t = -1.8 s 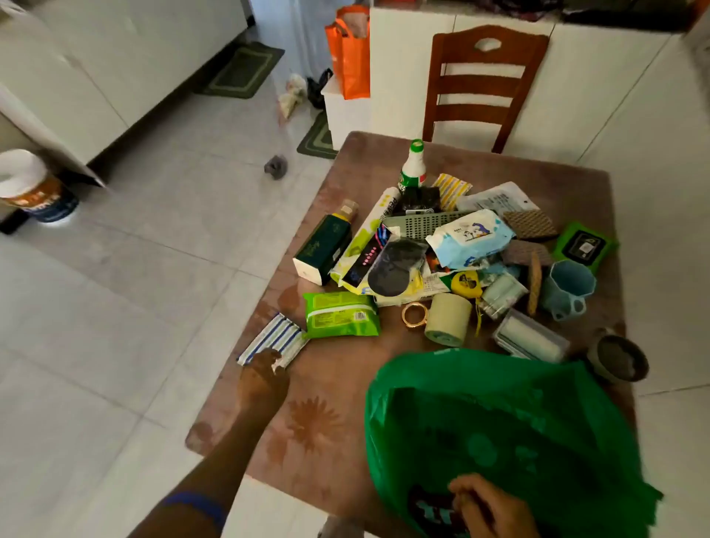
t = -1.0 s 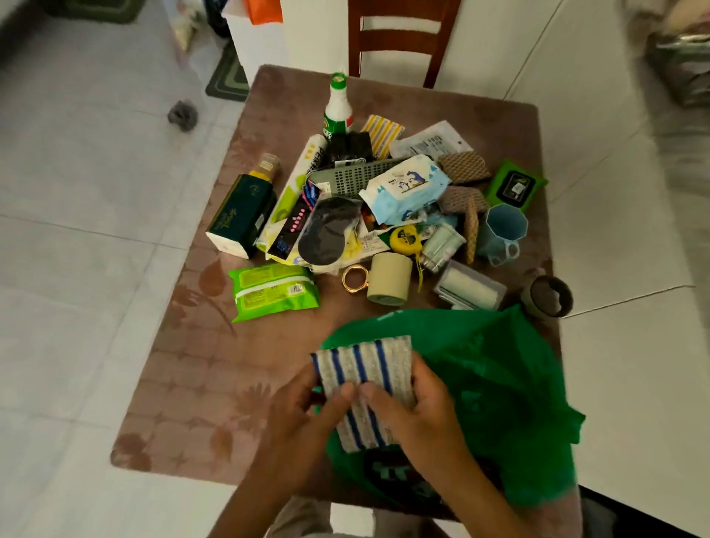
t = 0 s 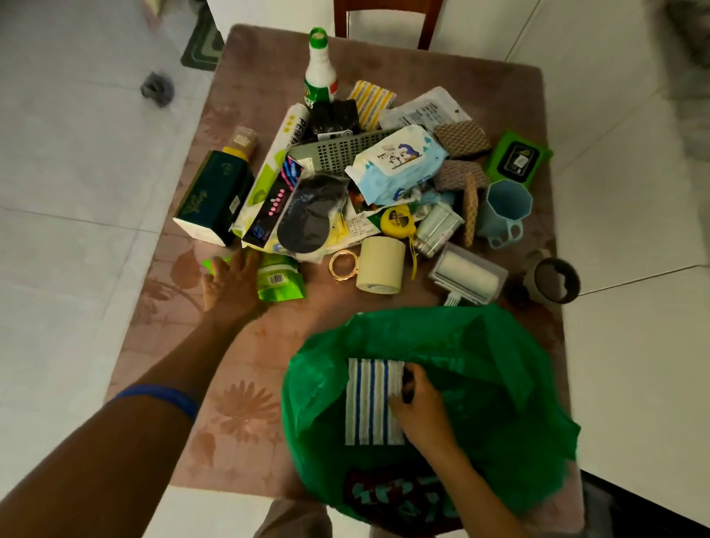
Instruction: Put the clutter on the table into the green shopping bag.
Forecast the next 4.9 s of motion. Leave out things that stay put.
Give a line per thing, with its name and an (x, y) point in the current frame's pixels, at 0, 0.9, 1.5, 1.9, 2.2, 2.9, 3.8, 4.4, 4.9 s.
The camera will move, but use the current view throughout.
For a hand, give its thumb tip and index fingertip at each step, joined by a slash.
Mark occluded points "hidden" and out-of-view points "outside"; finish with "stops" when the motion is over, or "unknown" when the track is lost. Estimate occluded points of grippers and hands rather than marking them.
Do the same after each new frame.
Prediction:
green shopping bag: (428, 417) (428, 417) (428, 417) (444, 425) (447, 426) (458, 420) (442, 420) (448, 417) (481, 444)
blue and white striped sponge: (375, 402) (403, 438) (403, 411) (387, 417) stops
green wet wipes pack: (261, 277) (455, 387) (411, 379) (423, 370) stops
lint roller with clear cover: (468, 275) (468, 275) (468, 275) (455, 267) (458, 268) (577, 375) (471, 376) (493, 399) (480, 394)
left hand: (265, 307)/(253, 254) (375, 418)/(367, 375) (355, 407)/(366, 352) (337, 421)/(350, 368) (386, 445)/(407, 385) (404, 386)/(401, 345) (376, 423)/(377, 356) (365, 486)/(379, 422) (379, 482)/(373, 465)
right hand: (393, 395)/(399, 367) (427, 409)/(448, 360) (422, 409)/(415, 347) (463, 284)/(475, 262) (461, 292)/(485, 264) (538, 431)/(601, 373) (478, 421)/(491, 364) (530, 392)/(535, 358) (557, 300)/(563, 287)

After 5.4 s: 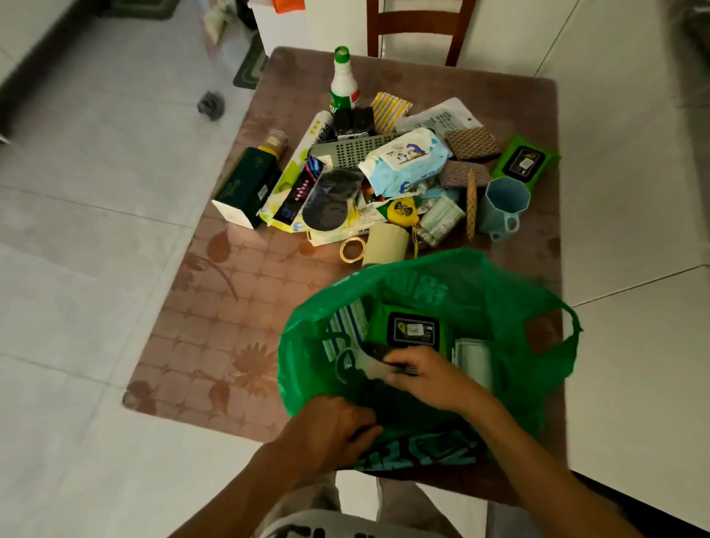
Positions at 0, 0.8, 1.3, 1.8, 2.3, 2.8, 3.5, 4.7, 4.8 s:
green shopping bag: (422, 361) (416, 363) (415, 361) (421, 370) (418, 362) (416, 365) (407, 361) (407, 361) (405, 354)
gray-brown mug: (372, 364) (351, 375) stops
cream mug with gold handle: (385, 245) (385, 245) (385, 245) (403, 245) (425, 314) (406, 396) stops
packaged black eye mask: (322, 196) (322, 196) (322, 196) (322, 196) (322, 196) (322, 196) (325, 191) (398, 324) (411, 328)
left hand: (380, 424)/(366, 426) (324, 330)/(325, 301) (332, 338)/(332, 303) (336, 352)/(335, 317) (340, 335)/(335, 308) (319, 339)/(339, 310) (336, 223)/(335, 214) (328, 234)/(325, 219) (338, 250)/(335, 227)
right hand: (385, 378)/(378, 377) (378, 235)/(383, 219) (395, 218)/(396, 215) (388, 259)/(401, 269) (426, 291)/(436, 308) (386, 364)/(413, 371) (414, 351)/(430, 368) (411, 332)/(405, 328) (412, 332)/(406, 328)

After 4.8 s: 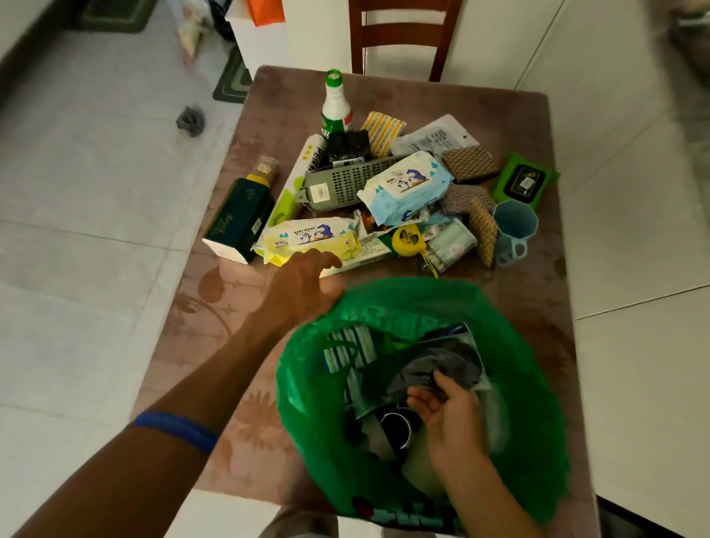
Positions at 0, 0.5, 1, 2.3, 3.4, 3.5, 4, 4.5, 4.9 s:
green shopping bag: (422, 402) (427, 410) (419, 406) (432, 401) (413, 392) (414, 392) (414, 397) (401, 400) (416, 402)
packaged black eye mask: (424, 368) (418, 358) (376, 367) hidden (394, 356) stops
yellow wet wipes pack: (309, 240) (309, 240) (311, 240) (390, 352) (357, 358) (357, 358) (343, 349) (361, 362) (361, 362)
clear cotton swab container: (450, 245) (450, 245) (450, 245) (450, 245) (443, 247) (440, 251) (488, 268) (445, 395) (482, 357)
left hand: (343, 292)/(338, 266) (318, 334)/(327, 338) (324, 281)/(323, 239) (301, 409)/(297, 372) (339, 357)/(343, 318) (344, 360)/(355, 316) (383, 391)/(387, 345) (450, 401)/(432, 360) (457, 354)/(450, 344)
right hand: (427, 377)/(420, 372) (421, 377)/(422, 374) (374, 396)/(363, 432) (401, 341)/(410, 327) (436, 269)/(456, 223) (438, 272)/(453, 231) (491, 281)/(506, 269) (470, 364)/(470, 363) (511, 370)/(510, 342)

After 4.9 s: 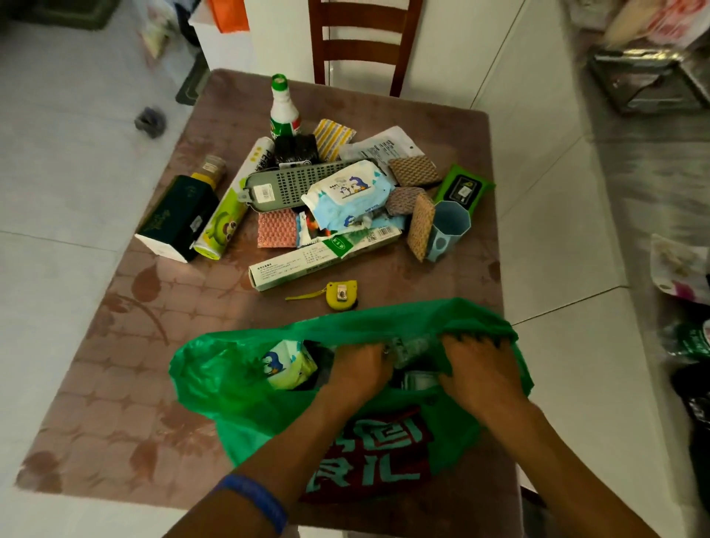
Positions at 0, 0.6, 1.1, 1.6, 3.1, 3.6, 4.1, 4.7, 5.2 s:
green shopping bag: (349, 399) (348, 393) (338, 392) (340, 397) (343, 382) (364, 387) (346, 405) (332, 415) (323, 408)
yellow tape measure: (342, 294) hidden hidden (343, 310) hidden hidden hidden hidden hidden
long white and green box: (324, 254) (324, 254) (324, 254) (324, 254) (324, 254) (336, 252) (374, 263) (337, 339) (335, 358)
left hand: (388, 351)/(383, 341) (268, 383)/(272, 338) (277, 362)/(282, 354) (271, 398)/(285, 378) (294, 306)/(305, 294) (288, 285)/(277, 262) (281, 334)/(282, 289) (282, 438)/(285, 412) (237, 382)/(224, 330)
right hand: (436, 365)/(438, 339) (323, 294)/(331, 285) (349, 266)/(358, 270) (339, 314)/(344, 307) (377, 328)/(360, 300) (424, 350)/(430, 325) (347, 287)/(359, 261) (337, 373)/(329, 327) (336, 383)/(319, 336)

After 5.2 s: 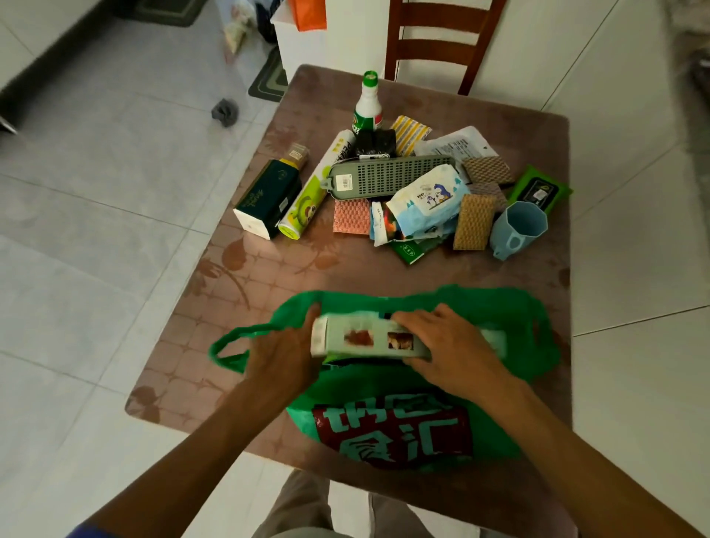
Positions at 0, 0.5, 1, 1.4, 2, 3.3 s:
green shopping bag: (399, 379) (409, 377) (407, 357) (439, 352) (415, 339) (430, 340)
long white and green box: (405, 338) (418, 366) (426, 342) stops
blue wet wipes pack: (428, 201) (428, 201) (428, 201) (428, 201) (427, 196) (423, 311)
left hand: (321, 346)/(313, 299) (323, 387)/(339, 310) (335, 392)/(351, 319) (362, 312)/(369, 284) (334, 288)/(348, 262) (350, 257)/(368, 248)
right hand: (409, 359)/(396, 314) (405, 390)/(388, 346) (406, 361)/(401, 321) (487, 361)/(487, 311) (420, 204)/(423, 223) (433, 329)/(420, 283)

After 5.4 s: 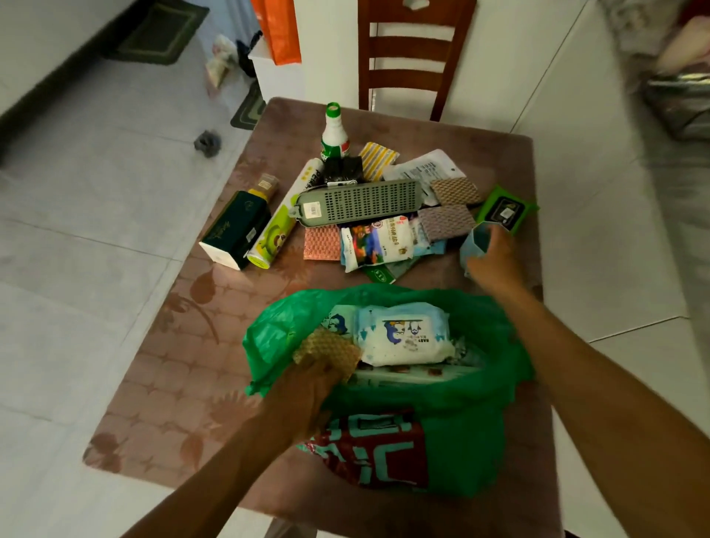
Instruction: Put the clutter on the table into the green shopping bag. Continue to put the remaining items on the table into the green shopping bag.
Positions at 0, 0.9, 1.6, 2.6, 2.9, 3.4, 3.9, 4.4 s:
green shopping bag: (390, 390) (393, 380) (383, 368) (395, 380) (410, 379) (386, 381) (384, 362) (390, 382)
blue octagonal mug: (480, 246) (472, 286) (363, 400) (384, 376) hidden hidden hidden hidden
left hand: (332, 415)/(344, 375) (343, 465)/(339, 464) (334, 462)/(330, 462) (325, 350)/(313, 353) (302, 304)/(298, 309) (340, 308)/(327, 291) (325, 228)/(338, 212) (289, 363)/(273, 298)
right hand: (469, 260)/(484, 238) (462, 314)/(472, 317) (397, 400)/(378, 402) (523, 279)/(527, 286) (549, 298)/(562, 278) (442, 313)/(444, 253) (480, 234)/(487, 225) (446, 370)/(437, 316)

